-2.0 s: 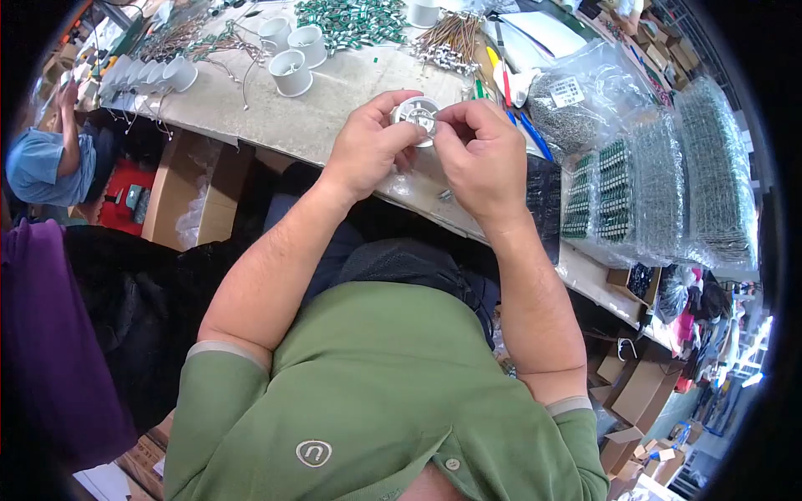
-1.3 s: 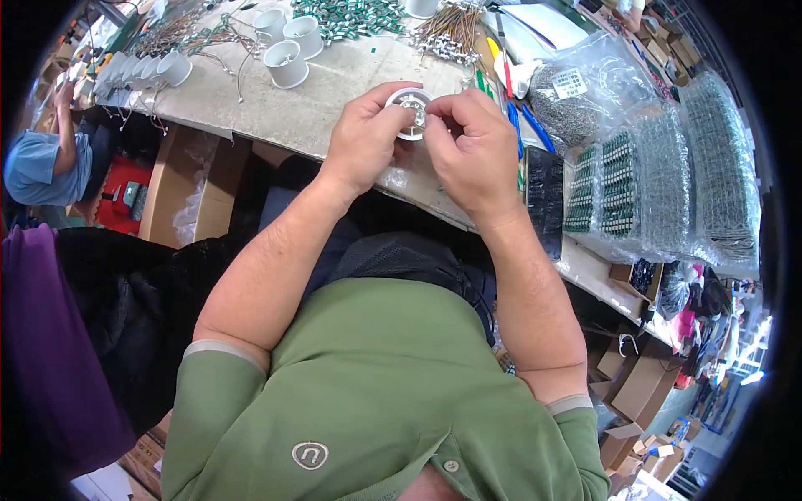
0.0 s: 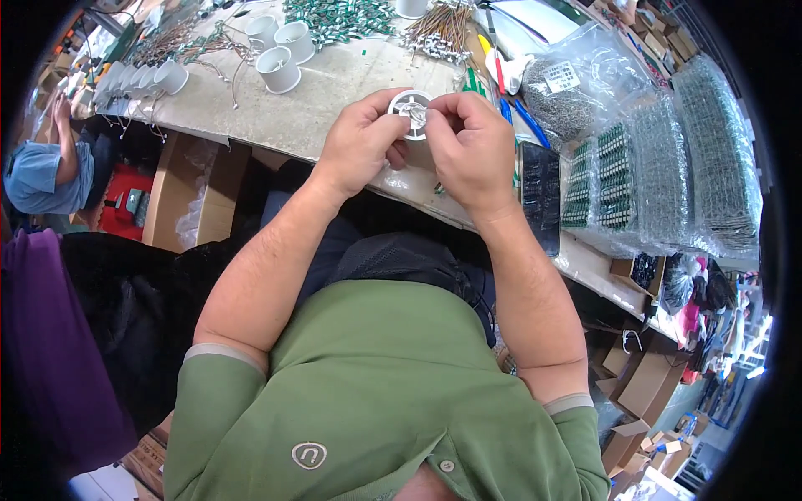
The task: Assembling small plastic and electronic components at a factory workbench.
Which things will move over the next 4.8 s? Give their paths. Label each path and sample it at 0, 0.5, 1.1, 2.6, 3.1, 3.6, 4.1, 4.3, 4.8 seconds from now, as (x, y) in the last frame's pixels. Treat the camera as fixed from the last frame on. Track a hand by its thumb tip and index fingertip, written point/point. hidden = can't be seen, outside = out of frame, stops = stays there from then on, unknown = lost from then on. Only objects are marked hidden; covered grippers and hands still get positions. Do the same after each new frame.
white plastic cup-shaped socket housing: (410, 114) (410, 116) (412, 114) (404, 119) (402, 121) (390, 119) (407, 120) (414, 109) (450, 119)
left hand: (402, 124)/(419, 105) (404, 122)/(420, 99) (402, 123)/(415, 98) (406, 132)/(408, 103) (405, 142)/(406, 100) (398, 139)/(403, 106) (406, 131)/(416, 108) (428, 121)/(427, 89) (453, 126)/(454, 84)
right hand: (433, 119)/(432, 120) (432, 117)/(432, 113) (440, 128)/(440, 123) (427, 127)/(428, 124) (427, 123)/(431, 125) (417, 126)/(421, 124) (428, 123)/(428, 121) (441, 114)/(440, 114) (474, 142)/(470, 134)

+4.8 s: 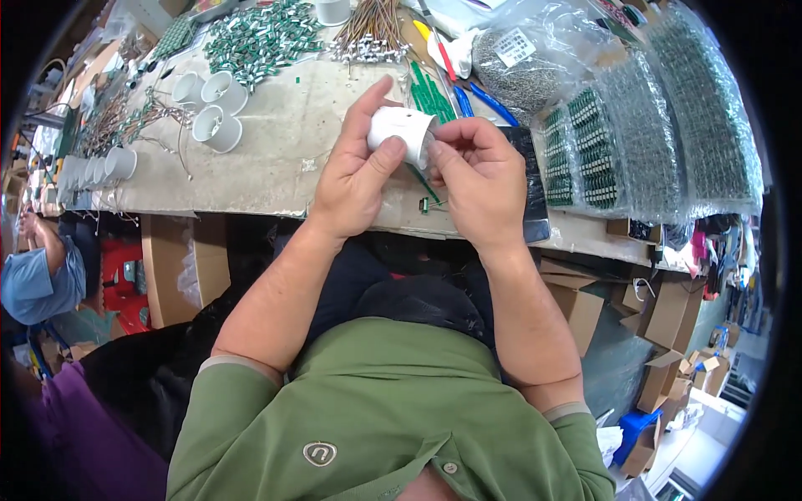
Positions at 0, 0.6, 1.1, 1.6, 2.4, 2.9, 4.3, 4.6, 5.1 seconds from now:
white plastic cup-shaped socket housing: (401, 135) (396, 144) (397, 138) (401, 141) (440, 152) (418, 150) (415, 174) (410, 167) (414, 166)
thin brown wire with metal terminal: hidden hidden hidden hidden hidden hidden hidden (400, 131) (411, 146)
left hand: (406, 144)/(395, 94) (366, 105)/(388, 118) (370, 98)/(391, 124) (377, 101)/(392, 121) (452, 185)/(444, 112) (424, 164)/(412, 105) (422, 183)/(421, 143) (422, 188)/(401, 137) (427, 183)/(401, 127)
right hand: (433, 151)/(426, 143) (422, 144)/(416, 136) (427, 141)/(425, 136) (432, 138)/(430, 137) (440, 151)/(434, 125) (464, 161)/(463, 137) (424, 161)/(418, 154) (455, 158)/(449, 142) (454, 119)/(447, 111)

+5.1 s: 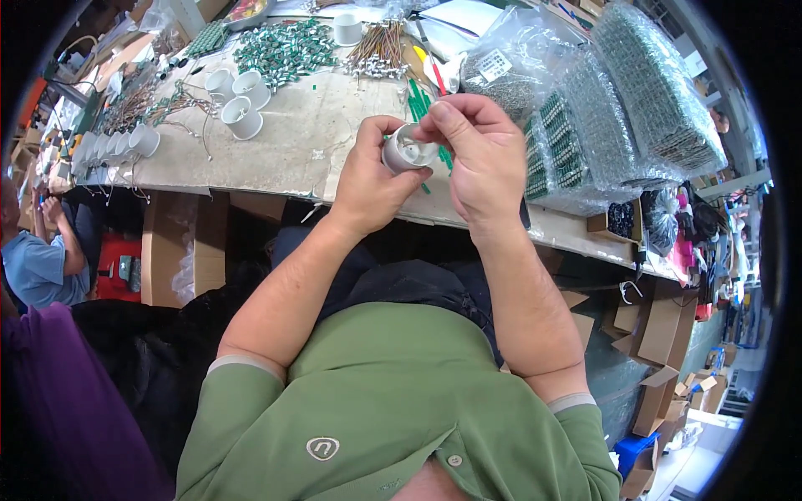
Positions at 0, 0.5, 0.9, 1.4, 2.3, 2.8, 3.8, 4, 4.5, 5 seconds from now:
white plastic cup-shaped socket housing: (410, 149) (403, 162) (405, 169) (405, 169) (403, 170) (395, 145) (390, 151) (392, 152) stops
thin brown wire with metal terminal: (407, 129) (402, 133) (397, 142) (415, 133) (401, 137) (406, 143) hidden hidden hidden hidden
left hand: (421, 174)/(401, 126) (407, 164)/(400, 136) (395, 152)/(403, 143) (403, 135)/(404, 138) (389, 175)/(399, 133) (401, 178)/(401, 134) (396, 174)/(398, 138) (396, 169)/(403, 134) stops
right hand: (441, 108)/(436, 102) (413, 114)/(413, 115) (407, 128)/(410, 136) (421, 141)/(422, 134) (421, 138)/(420, 140) (430, 143)/(427, 145) (409, 148)/(409, 149) stops

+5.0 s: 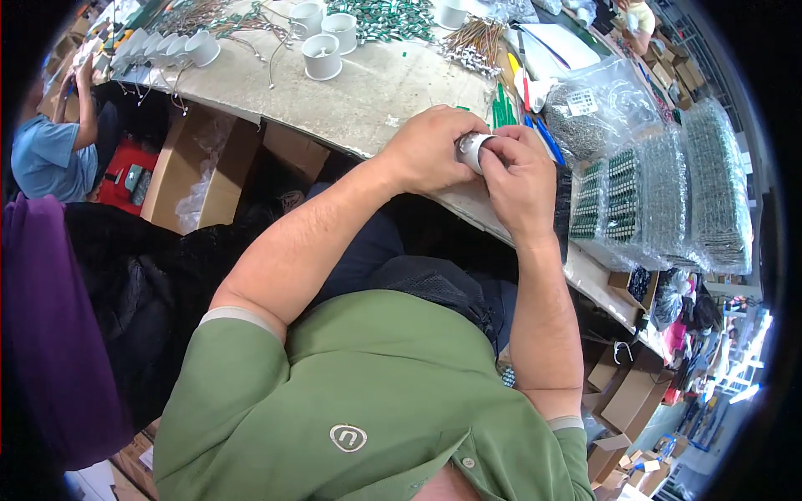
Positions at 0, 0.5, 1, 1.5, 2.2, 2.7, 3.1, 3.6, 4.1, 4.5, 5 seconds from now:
white plastic cup-shaped socket housing: (474, 152) (478, 150) (500, 151) (503, 155) (494, 159) (498, 164) (503, 164) (495, 156) (455, 116) (241, 47) (233, 44)
thin brown wire with metal terminal: hidden hidden hidden (478, 147) (470, 146) (464, 148) (435, 129) hidden hidden hidden hidden
left hand: (463, 170)/(481, 137) (464, 171)/(482, 136) (469, 160)/(475, 141) (464, 147)/(472, 140) (459, 151)/(456, 153) (444, 146)/(445, 151) (387, 114)/(390, 122) (470, 188)/(496, 135) (441, 121)/(459, 113) (266, 51)/(237, 51) (284, 44)/(249, 30)
right hand: (485, 153)/(479, 150) (478, 161)/(473, 152) (487, 171)/(487, 152) (480, 178)/(485, 157) (474, 180)/(478, 157) (477, 183)/(506, 140) (481, 184)/(518, 139) (480, 179)/(524, 130) (474, 191)/(508, 133) (453, 194)/(464, 157) (456, 202)/(462, 174)

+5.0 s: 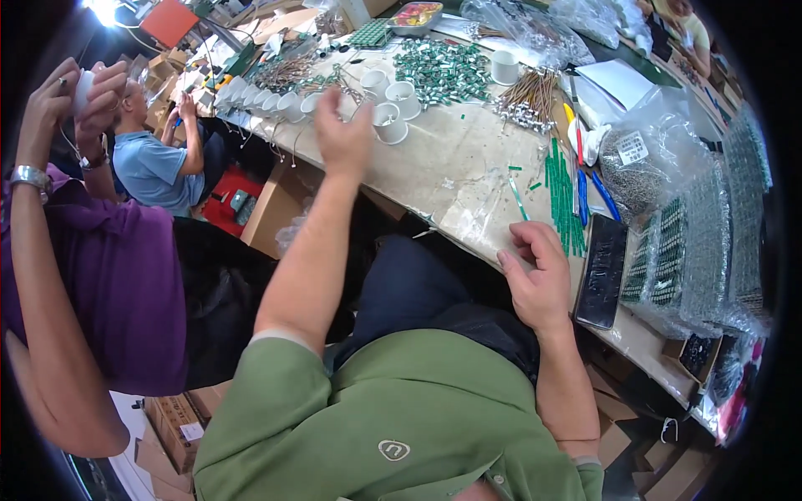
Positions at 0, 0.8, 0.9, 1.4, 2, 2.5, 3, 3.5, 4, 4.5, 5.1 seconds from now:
white plastic cup-shaped socket housing: (388, 123) (438, 135) (447, 142) (487, 175) (471, 177) stops
thin brown wire with metal terminal: (346, 121) (346, 121) (346, 121) (346, 121) hidden hidden (388, 89) (529, 218) (516, 225) (504, 233) (497, 269)
left hand: (357, 109)/(327, 95) (418, 139)/(441, 117) (434, 158)/(447, 122) (478, 189)/(489, 149) (396, 139)/(396, 115) (352, 108)/(347, 109) (386, 106)/(389, 105) (477, 203)/(483, 199) (486, 224)/(487, 220) (491, 238)/(499, 232) (480, 264)/(480, 268)
right hand: (504, 259)/(510, 233) (510, 253)/(515, 233) (509, 253)/(512, 234) (519, 252)/(521, 235) (520, 252)/(524, 236) (515, 254)/(517, 238) (523, 241)/(529, 222) (569, 229)/(576, 214) (519, 254)/(530, 227) (509, 251)/(507, 246) (509, 276)/(505, 274)

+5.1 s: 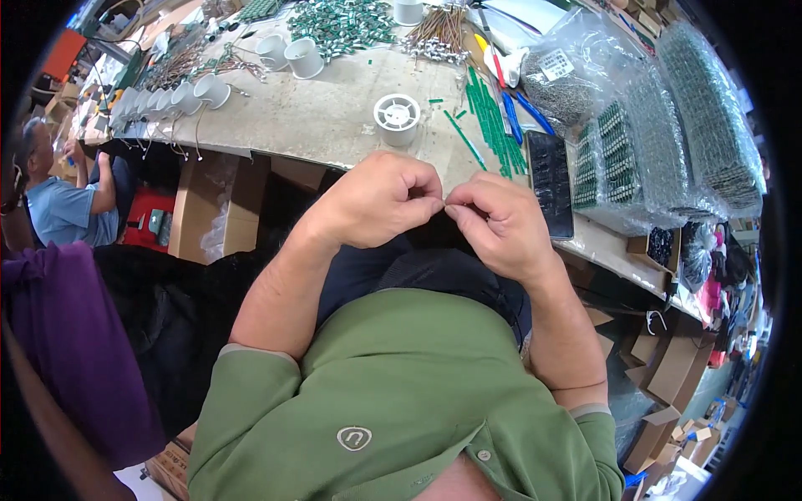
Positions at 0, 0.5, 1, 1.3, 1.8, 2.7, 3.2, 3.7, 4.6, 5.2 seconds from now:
white plastic cup-shaped socket housing: (396, 118) (395, 116) (412, 122) (418, 125) (421, 127) (421, 130) (424, 133) stops
thin brown wire with metal terminal: (445, 204) (448, 165) (430, 123) (425, 125) hidden hidden hidden hidden hidden hidden
left hand: (426, 203)/(427, 207) (394, 146)/(385, 116) (416, 146)/(412, 105) (418, 145)/(421, 107) (418, 141)/(425, 109) (417, 148)/(431, 111) (416, 152)/(428, 116) (422, 153)/(432, 122) (416, 156)/(434, 113) (418, 159)/(436, 116)
right hand: (460, 208)/(456, 206) (464, 184)/(459, 181) (444, 128)/(443, 127) (438, 131)/(441, 132) (436, 132)/(439, 132) (436, 130)/(437, 131) (435, 133)/(442, 137) (437, 135)/(443, 138) (438, 139)/(438, 139) (440, 133)/(440, 132)

